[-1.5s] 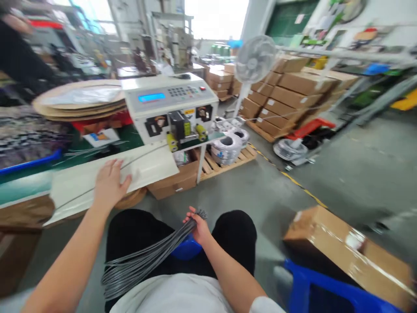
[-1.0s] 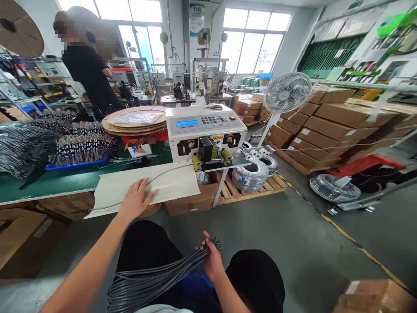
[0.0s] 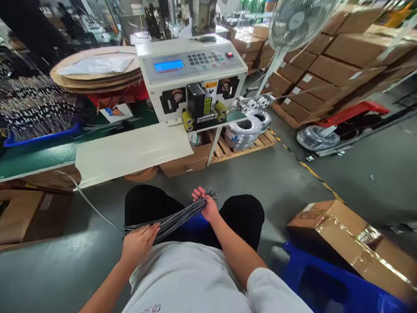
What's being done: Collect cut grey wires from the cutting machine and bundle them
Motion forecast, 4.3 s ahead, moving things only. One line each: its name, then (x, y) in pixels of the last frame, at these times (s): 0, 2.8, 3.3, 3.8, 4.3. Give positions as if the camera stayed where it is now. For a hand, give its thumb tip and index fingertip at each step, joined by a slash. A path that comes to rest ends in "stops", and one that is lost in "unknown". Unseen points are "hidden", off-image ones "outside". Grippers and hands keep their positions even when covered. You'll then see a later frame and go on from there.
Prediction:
bundle of grey wires: (171, 223) (187, 215) (188, 215) (187, 215) (165, 226)
single grey wire: (108, 221) (186, 215) hidden hidden hidden

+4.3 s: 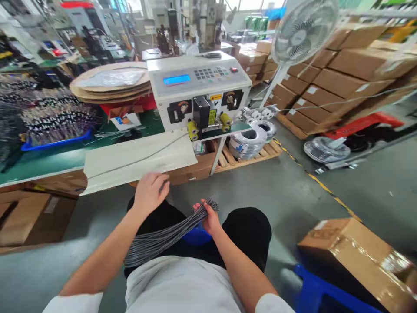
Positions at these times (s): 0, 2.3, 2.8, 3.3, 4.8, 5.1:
single grey wire: hidden (82, 176) (82, 176) (108, 190) (108, 229) (103, 227)
left hand: (170, 184)/(170, 177) (215, 203)/(217, 202) unknown

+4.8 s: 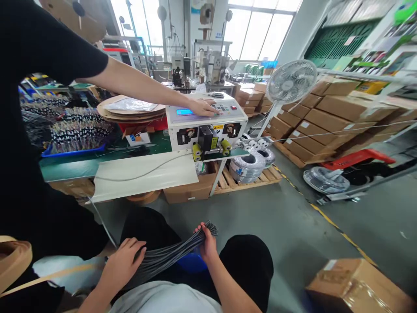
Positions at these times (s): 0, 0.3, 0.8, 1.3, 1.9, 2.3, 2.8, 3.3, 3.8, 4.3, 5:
bundle of grey wires: (166, 256) (160, 260) (163, 257) (165, 256) (164, 257) (163, 256) (164, 255) (165, 251) (167, 240) (166, 228) (161, 239)
single grey wire: (140, 176) (140, 176) (140, 176) (135, 178) (138, 188) (132, 191) (136, 190) (148, 187) (157, 195) (155, 206) (133, 224)
left hand: (144, 249)/(147, 246) (163, 203)/(166, 195) (177, 178)/(175, 165) (165, 181)/(161, 170) (156, 196)/(157, 192) (151, 199)/(155, 193) (151, 200)/(153, 195) (163, 193)/(162, 187) (160, 192)/(160, 192) (154, 221)/(156, 224) (158, 242)/(162, 237)
right hand: (203, 226)/(202, 224) (203, 225)/(201, 223) (203, 224)/(201, 222) (202, 223)/(200, 221) (200, 223)/(199, 220) (200, 223)/(199, 220) (200, 222)/(199, 219) (200, 220)/(199, 217) (191, 208)/(190, 203) (176, 206)/(173, 204) (170, 224)/(172, 223)

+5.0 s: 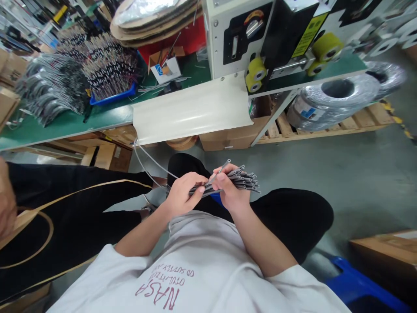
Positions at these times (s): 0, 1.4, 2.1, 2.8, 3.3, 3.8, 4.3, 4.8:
bundle of grey wires: (207, 190) (204, 197) (202, 196) (208, 196) (207, 192) (204, 185) (206, 189) (205, 191)
left hand: (203, 189)/(207, 185) (221, 172)/(211, 179) (218, 171)/(215, 181) (217, 169)/(215, 180) (213, 169)/(213, 177) (216, 184)/(219, 176) (211, 185)/(220, 177) (209, 175)/(216, 181)
right hand: (217, 175)/(219, 174) (213, 189)/(215, 187) (211, 191)/(215, 188) (212, 189)/(216, 188) (211, 185)/(214, 185) (220, 175)/(220, 173) (227, 172)/(224, 173) (221, 177)/(219, 179)

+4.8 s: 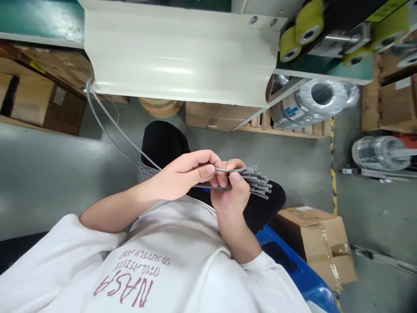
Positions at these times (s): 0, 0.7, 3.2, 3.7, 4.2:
bundle of grey wires: (205, 184) (202, 185) (219, 196) (277, 252) (330, 290)
left hand: (218, 166)/(222, 174) (218, 163)/(218, 172) (151, 194)/(154, 181) unknown

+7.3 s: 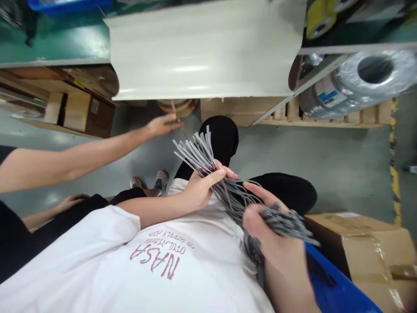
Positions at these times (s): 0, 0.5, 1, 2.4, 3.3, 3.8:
bundle of grey wires: (240, 207) (232, 184) (229, 174) (229, 176) (216, 173) (237, 172)

